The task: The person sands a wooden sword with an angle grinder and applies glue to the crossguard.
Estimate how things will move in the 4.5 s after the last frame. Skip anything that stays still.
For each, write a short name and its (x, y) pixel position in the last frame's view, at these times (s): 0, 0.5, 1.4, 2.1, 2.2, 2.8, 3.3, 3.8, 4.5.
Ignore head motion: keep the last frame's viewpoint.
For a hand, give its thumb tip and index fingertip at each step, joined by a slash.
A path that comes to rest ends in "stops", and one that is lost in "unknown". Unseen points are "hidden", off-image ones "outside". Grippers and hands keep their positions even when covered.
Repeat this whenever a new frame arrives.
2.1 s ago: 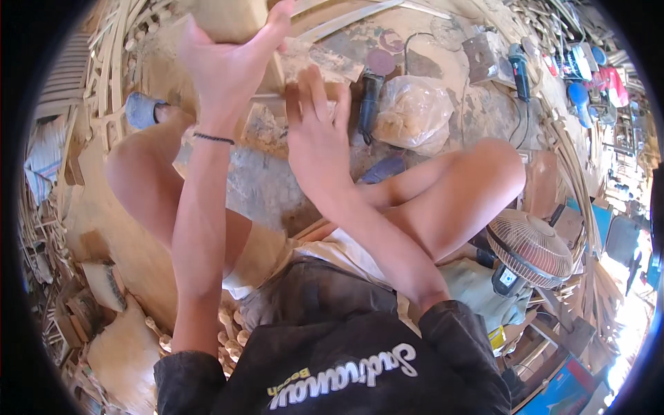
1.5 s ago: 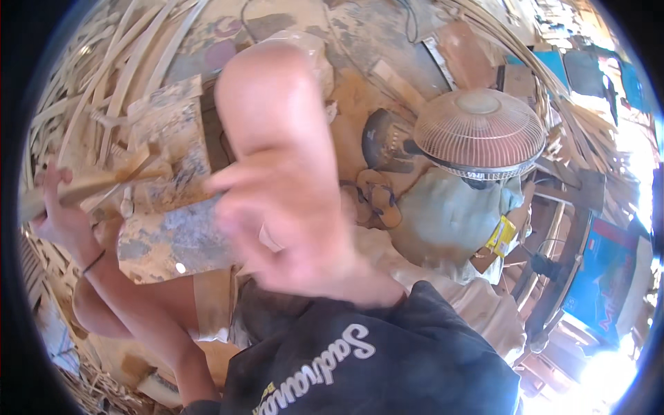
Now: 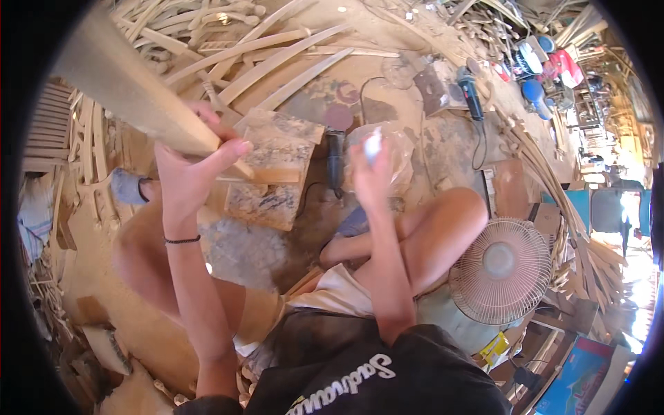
wooden sword with crossguard: (171, 116) (191, 114) (227, 133) (247, 131) (248, 133) (250, 133) (249, 133) (245, 134) (243, 137)
small white glue bottle: (372, 145) (319, 168) (330, 160) (276, 193) stops
left hand: (244, 143)/(217, 127) (254, 133)/(227, 116) (273, 160)/(243, 147) (281, 174)/(272, 107) (281, 174)/(272, 109) (285, 172)/(281, 114) (286, 171)/(275, 97) (277, 166)/(274, 102) (276, 164)/(264, 95)
right hand: (351, 148)/(364, 141) (318, 175)/(323, 166) (326, 166)/(340, 149) (306, 190)/(295, 171) stops

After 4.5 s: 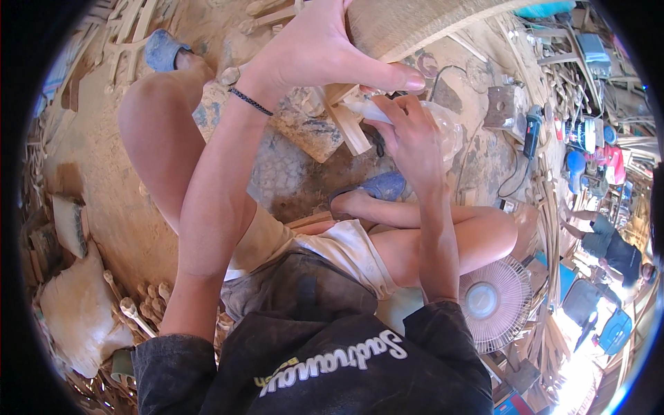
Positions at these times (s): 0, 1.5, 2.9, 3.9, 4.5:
wooden sword with crossguard: (386, 31) outside (383, 14) (377, 15) (367, 10)
left hand: (415, 81)/(431, 11) (336, 29)/(349, 20) (410, 53)/outside (424, 46)/(379, 3) (415, 35)/outside
right hand: (375, 125)/(376, 100) (382, 101)/(379, 98) (345, 105)/(347, 104) (315, 135)/(351, 94) (326, 136)/(363, 96)

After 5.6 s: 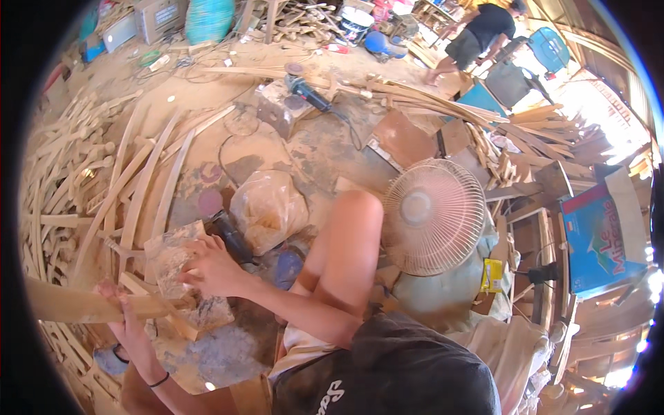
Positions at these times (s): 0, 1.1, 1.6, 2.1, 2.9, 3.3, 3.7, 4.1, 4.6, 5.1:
wooden sword with crossguard: (99, 306) (108, 297) (111, 292) (112, 294) (110, 294) (115, 295) (99, 306) (111, 304) (107, 289) (108, 276)
left hand: (118, 299)/(104, 286) (115, 283)/(96, 267) (118, 281)/(89, 258) (116, 282)/(90, 255) (118, 283)/(86, 257) (121, 290)/(108, 282) (112, 290)/(106, 290) (119, 291)/(104, 285) (113, 272)/(86, 266) (123, 267)/(97, 273)
right hand: (183, 281)/(187, 275) (189, 301)/(185, 286) (192, 301)/(177, 289) (192, 297)/(177, 288) (190, 296)/(178, 285) (198, 278)/(195, 264) (248, 221)/(250, 224) (256, 222)/(263, 223) (165, 306)/(162, 294) (177, 324)/(161, 285)

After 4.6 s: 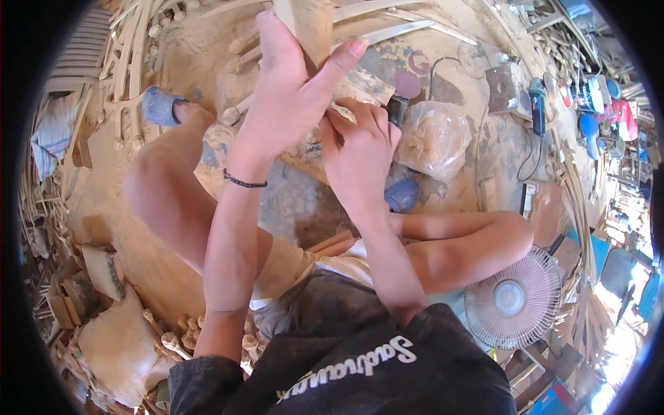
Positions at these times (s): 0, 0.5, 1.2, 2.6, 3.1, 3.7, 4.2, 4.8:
wooden sword with crossguard: (313, 44) (331, 36) (321, 41) (272, 164) (116, 246) (100, 308) (98, 286) (87, 299)
left hand: (358, 43)/outside (370, 53)/(314, 18) (363, 49)/(316, 23) (370, 311)/(338, 309) outside outside outside outside
right hand: (325, 126)/(334, 112) (313, 151)/(348, 107) (297, 186)/(304, 160) (296, 231)/(281, 243) (430, 128)/(432, 128) (430, 148)/(433, 152) (285, 145)/(287, 128) (203, 228)/(174, 160)

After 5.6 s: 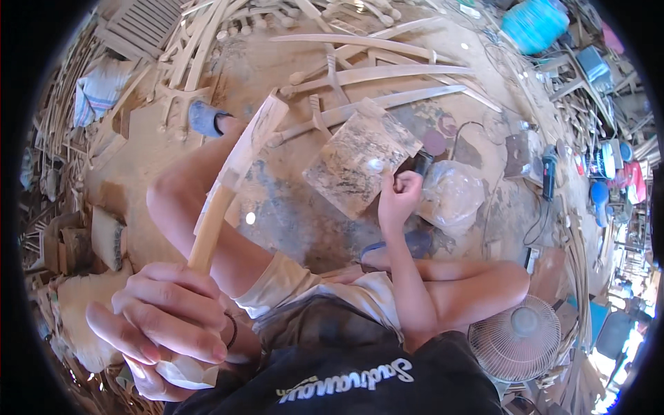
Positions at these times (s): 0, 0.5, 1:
wooden sword with crossguard: (230, 178) (206, 189) (197, 191)
small white glue bottle: (375, 165) (354, 170) (292, 209)
right hand: (377, 179)/(390, 171) (334, 180)/(342, 172) (271, 225)/(285, 200)

